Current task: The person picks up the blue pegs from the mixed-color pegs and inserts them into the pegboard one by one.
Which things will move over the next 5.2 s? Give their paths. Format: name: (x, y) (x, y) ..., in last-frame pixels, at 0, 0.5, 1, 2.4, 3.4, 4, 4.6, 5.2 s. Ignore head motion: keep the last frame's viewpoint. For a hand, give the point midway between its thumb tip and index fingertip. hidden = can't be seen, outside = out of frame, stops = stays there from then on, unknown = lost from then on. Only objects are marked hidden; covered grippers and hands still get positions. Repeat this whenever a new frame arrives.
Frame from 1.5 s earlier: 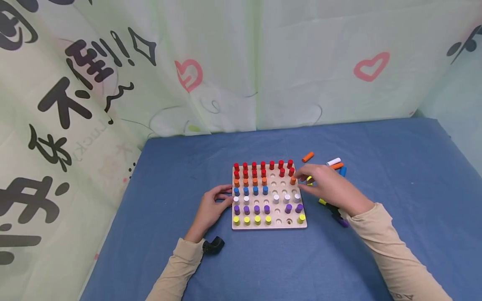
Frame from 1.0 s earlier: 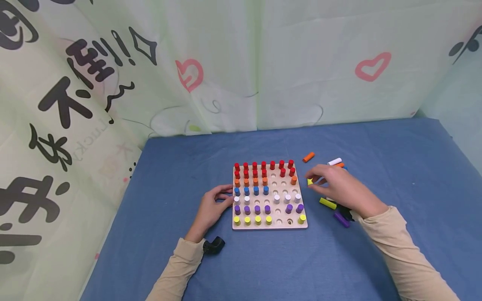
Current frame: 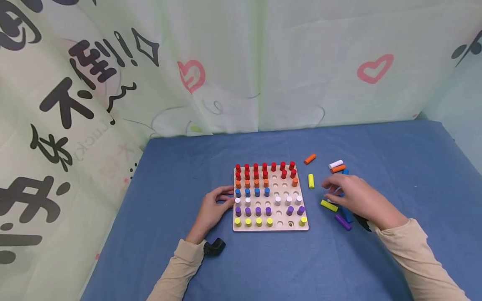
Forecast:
blue peg: (347, 215) (347, 215) (347, 215) (343, 209) (341, 199) (335, 193) (327, 187) (318, 185)
right hand: (327, 193) (334, 198) (339, 204) (344, 210) (341, 200) (336, 195) (327, 190) (319, 188)

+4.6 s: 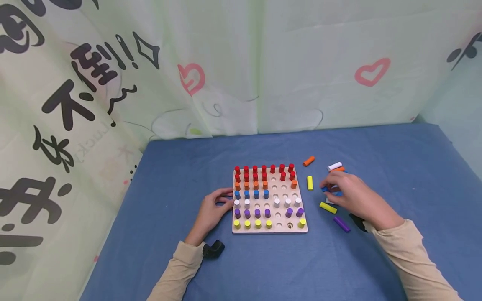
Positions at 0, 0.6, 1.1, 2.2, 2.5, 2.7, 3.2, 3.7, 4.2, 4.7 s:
blue peg: (325, 189) (317, 187) (309, 185) (295, 184) (293, 185) (290, 185) (285, 187) (281, 189) (278, 190) (276, 192)
right hand: (326, 192) (318, 189) (312, 187) (299, 186) (296, 186) (294, 187) (290, 188) (286, 189) (282, 190) (280, 193)

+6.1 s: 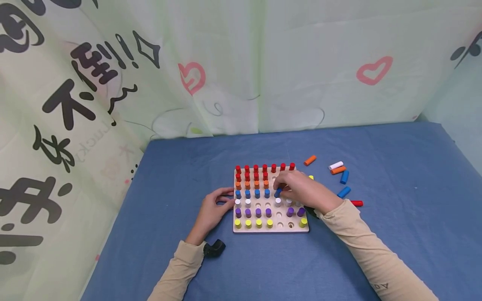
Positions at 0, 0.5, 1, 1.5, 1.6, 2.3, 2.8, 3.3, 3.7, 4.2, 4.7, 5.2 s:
right hand: (282, 193) (283, 192) (293, 191) (303, 190) (305, 190) (319, 189) (328, 190) (338, 192) stops

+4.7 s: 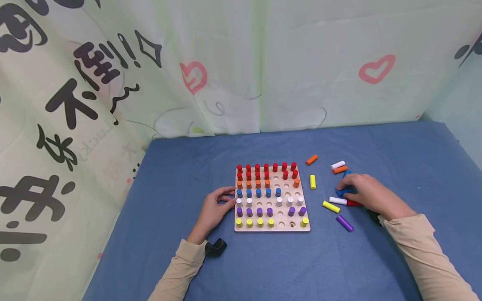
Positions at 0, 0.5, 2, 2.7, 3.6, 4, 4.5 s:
blue peg: (344, 191) (341, 190) (323, 185) (313, 183) (303, 184) (299, 186) (294, 188)
right hand: (345, 194) (342, 192) (326, 188) (317, 185) (307, 187) (303, 188) (297, 190)

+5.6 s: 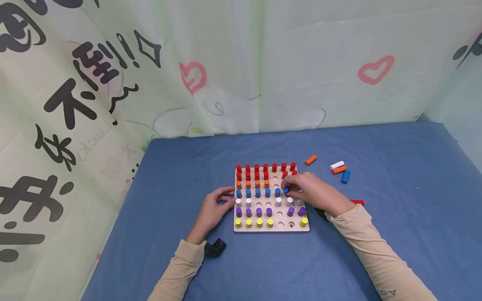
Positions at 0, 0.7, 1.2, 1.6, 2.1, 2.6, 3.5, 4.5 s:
right hand: (290, 193) (291, 195) (295, 191) (304, 187) (314, 186) (323, 186) (336, 184) (344, 183)

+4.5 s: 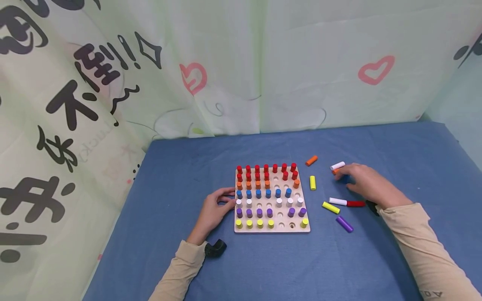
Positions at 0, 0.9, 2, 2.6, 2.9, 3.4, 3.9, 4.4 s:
blue peg: hidden hidden (345, 178) (345, 178) (341, 177) (333, 177) (325, 179) (318, 183)
right hand: (345, 184) (347, 184) (343, 180) (344, 179) (340, 178) (333, 179) (326, 182) (321, 185)

